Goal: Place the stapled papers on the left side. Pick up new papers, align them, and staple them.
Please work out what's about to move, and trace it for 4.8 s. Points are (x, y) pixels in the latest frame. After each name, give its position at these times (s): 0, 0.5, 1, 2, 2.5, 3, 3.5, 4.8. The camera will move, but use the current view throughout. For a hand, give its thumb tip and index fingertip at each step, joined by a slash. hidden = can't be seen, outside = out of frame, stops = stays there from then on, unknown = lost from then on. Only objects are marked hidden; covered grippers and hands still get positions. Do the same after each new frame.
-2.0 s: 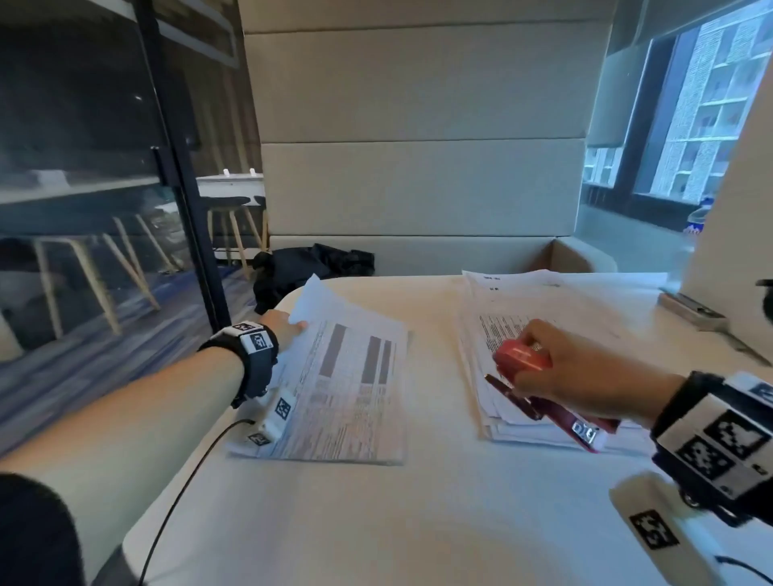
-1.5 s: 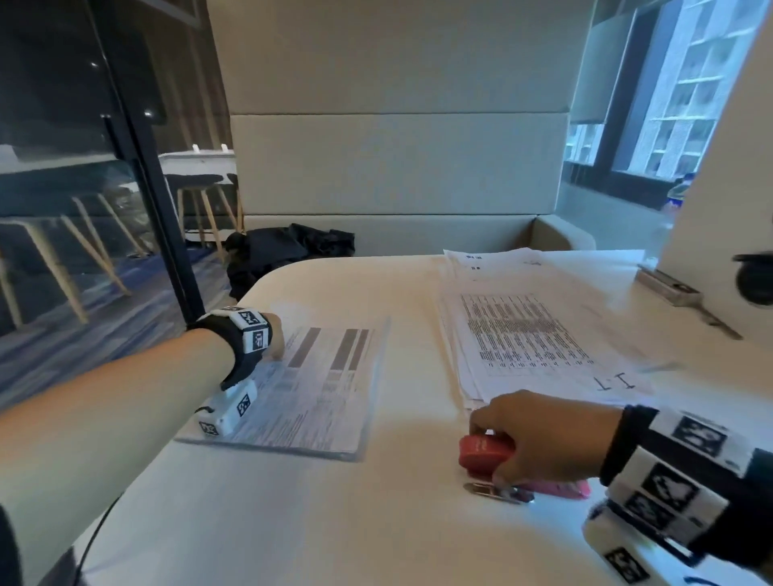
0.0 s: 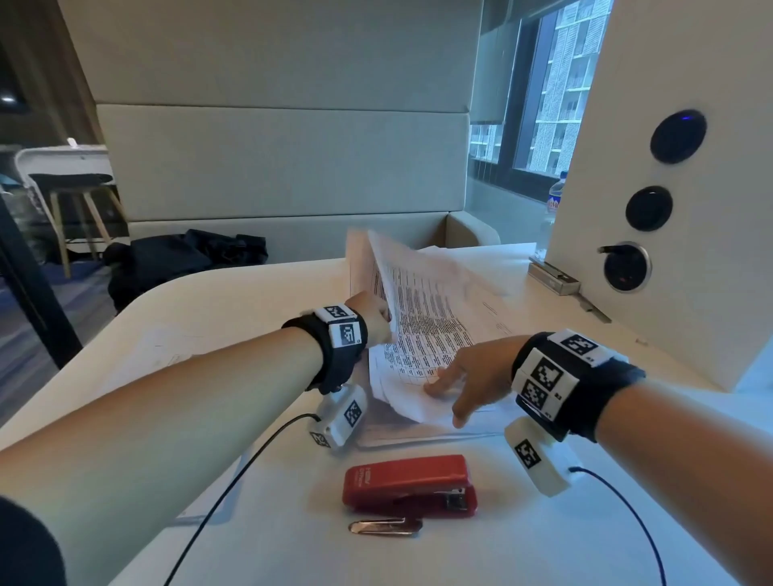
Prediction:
red stapler: (409, 487) (409, 487) (409, 487) (409, 487) (469, 494) (516, 484) (459, 399) (413, 487)
paper set marked I.T: (423, 332) (440, 301) (468, 311) (152, 512) (224, 543) (262, 559) outside outside
left hand: (398, 337)/(385, 331) (397, 322)/(385, 317) (415, 313)/(417, 274) (162, 328)/(140, 330) unknown
right hand: (451, 423)/(424, 388) (448, 332)/(455, 299) (505, 219)/(515, 216) (426, 403)/(396, 379) (466, 492)/(438, 452) (491, 481)/(503, 456) (452, 392)/(469, 383) (416, 501)/(416, 456)

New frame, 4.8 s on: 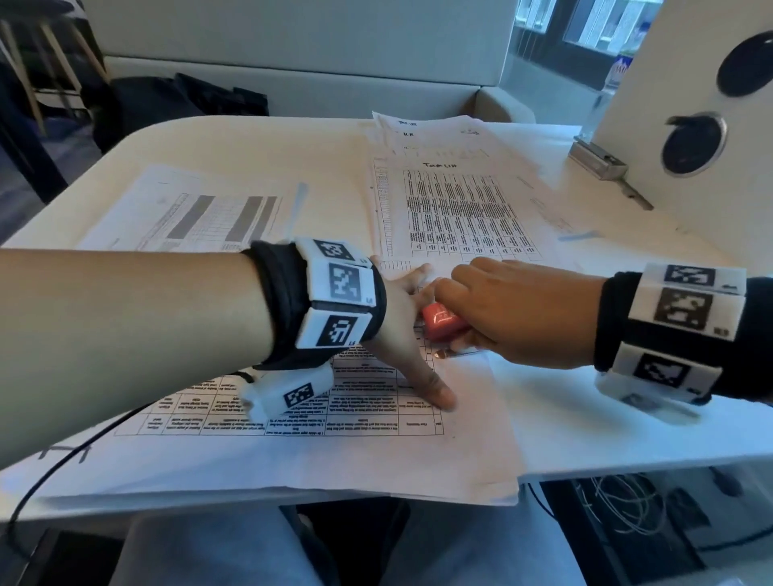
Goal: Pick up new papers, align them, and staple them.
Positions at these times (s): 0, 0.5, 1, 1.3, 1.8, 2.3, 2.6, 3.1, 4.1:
red stapler: (444, 321) (439, 323) (435, 342) (444, 331) (500, 329) (520, 320) (500, 311) stops
left hand: (455, 401)/(451, 293) (453, 406)/(452, 293) (455, 402)/(451, 313) (460, 403)/(458, 318) (454, 403)/(446, 276) (403, 373)/(436, 272) (403, 371)/(437, 277) (413, 369)/(426, 294) (399, 277)/(402, 264)
right hand: (446, 335)/(446, 300) (442, 337)/(453, 306) (438, 331)/(433, 313) (444, 344)/(424, 305) (437, 339)/(431, 308) (445, 324)/(470, 296) (461, 329)/(476, 299) (424, 352)/(414, 335) (387, 264)/(397, 253)

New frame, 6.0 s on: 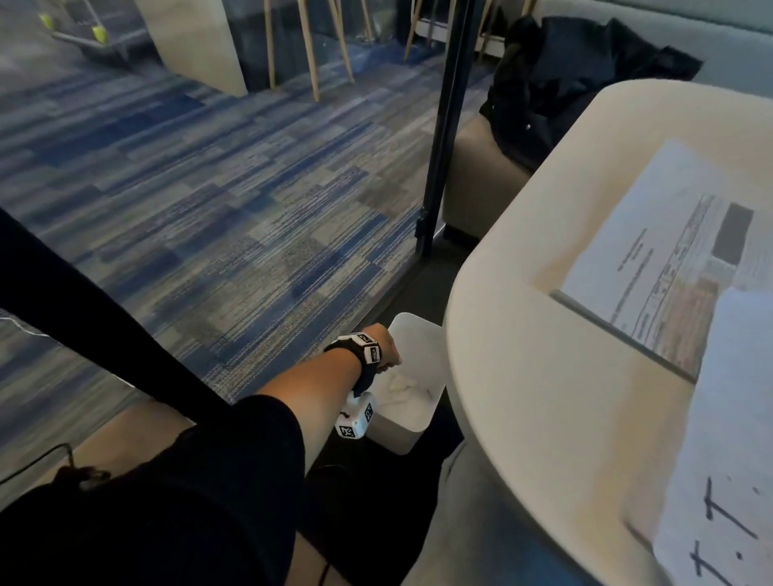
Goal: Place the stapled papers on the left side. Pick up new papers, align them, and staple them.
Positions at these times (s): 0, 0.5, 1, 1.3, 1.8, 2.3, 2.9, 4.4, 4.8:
left hand: (400, 357)/(392, 365) (418, 290)/(411, 299) outside outside outside outside outside unknown

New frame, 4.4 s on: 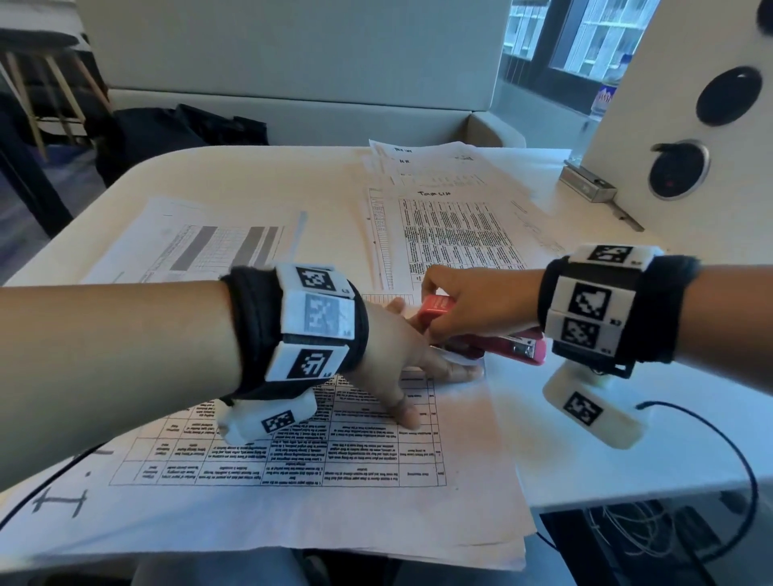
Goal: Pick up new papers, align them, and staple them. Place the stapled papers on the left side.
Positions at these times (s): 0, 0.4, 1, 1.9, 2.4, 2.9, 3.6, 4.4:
red stapler: (481, 336) (511, 330) (509, 332) (523, 330) stops
right hand: (425, 337)/(427, 307) (444, 337)/(456, 306) (466, 345)/(470, 323) (483, 415)/(459, 414) (463, 496)/(457, 406) unknown

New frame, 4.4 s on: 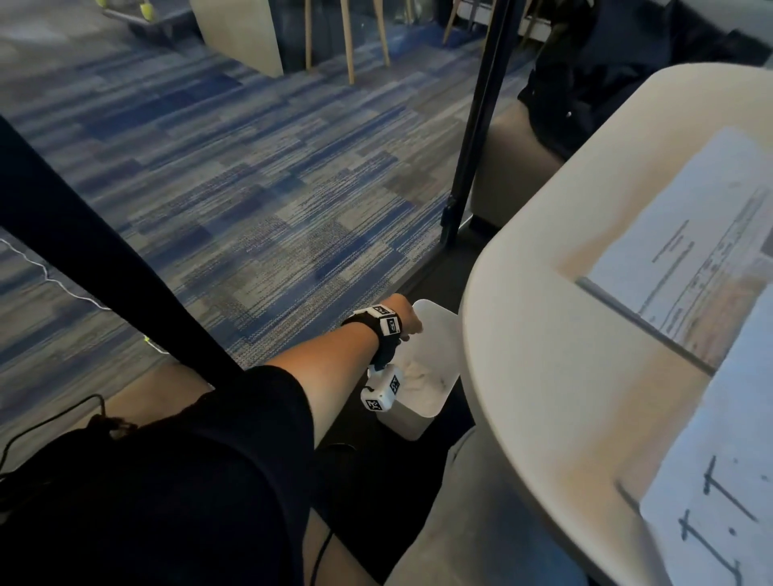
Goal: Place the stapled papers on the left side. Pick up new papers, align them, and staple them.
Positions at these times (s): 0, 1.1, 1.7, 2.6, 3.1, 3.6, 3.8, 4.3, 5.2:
paper set marked I.T: (722, 471) (722, 471) (724, 463) hidden hidden hidden hidden hidden outside

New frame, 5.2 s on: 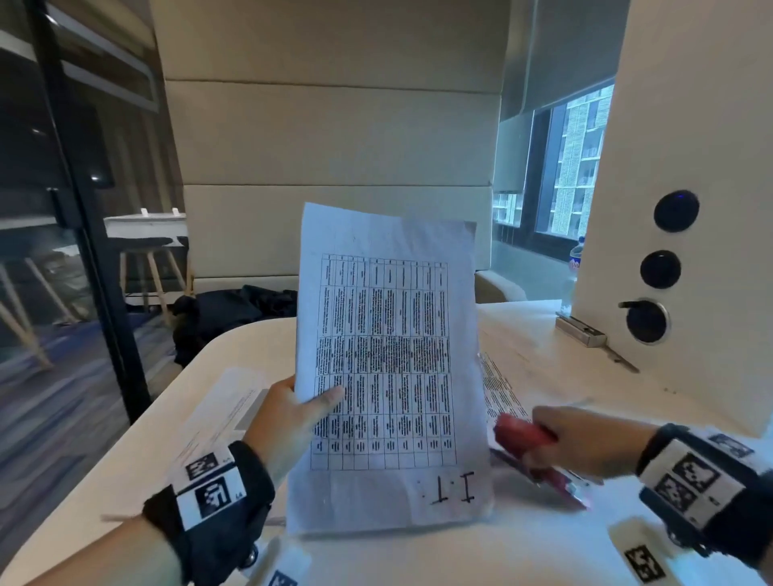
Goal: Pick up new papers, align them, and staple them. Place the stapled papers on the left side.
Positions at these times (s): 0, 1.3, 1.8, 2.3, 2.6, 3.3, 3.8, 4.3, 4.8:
red stapler: (534, 457) (450, 197) (500, 222) (447, 434) (442, 492) (456, 504) stops
paper set marked I.T: (386, 369) (431, 423) (366, 381) (253, 406) (252, 419) (285, 433) (269, 387) stops
paper set marked Top Up: (504, 387) (504, 387) (504, 387) (504, 387) (504, 387) (504, 387) (504, 387) (496, 378) (508, 367)
left hand: (342, 382)/(337, 394) (390, 428)/(342, 450) (316, 385)/(310, 395) (227, 405)/(188, 401) (225, 401)/(190, 400) (323, 396)/(308, 388) (431, 386)/(406, 382) (436, 405)/(405, 382) (464, 388)/(473, 351)
right hand: (521, 460)/(537, 452) (447, 167)/(450, 223) (506, 180)/(499, 196) (406, 449)/(413, 428) (409, 524)/(414, 498) (442, 428)/(435, 404) (486, 473)/(456, 436) stops

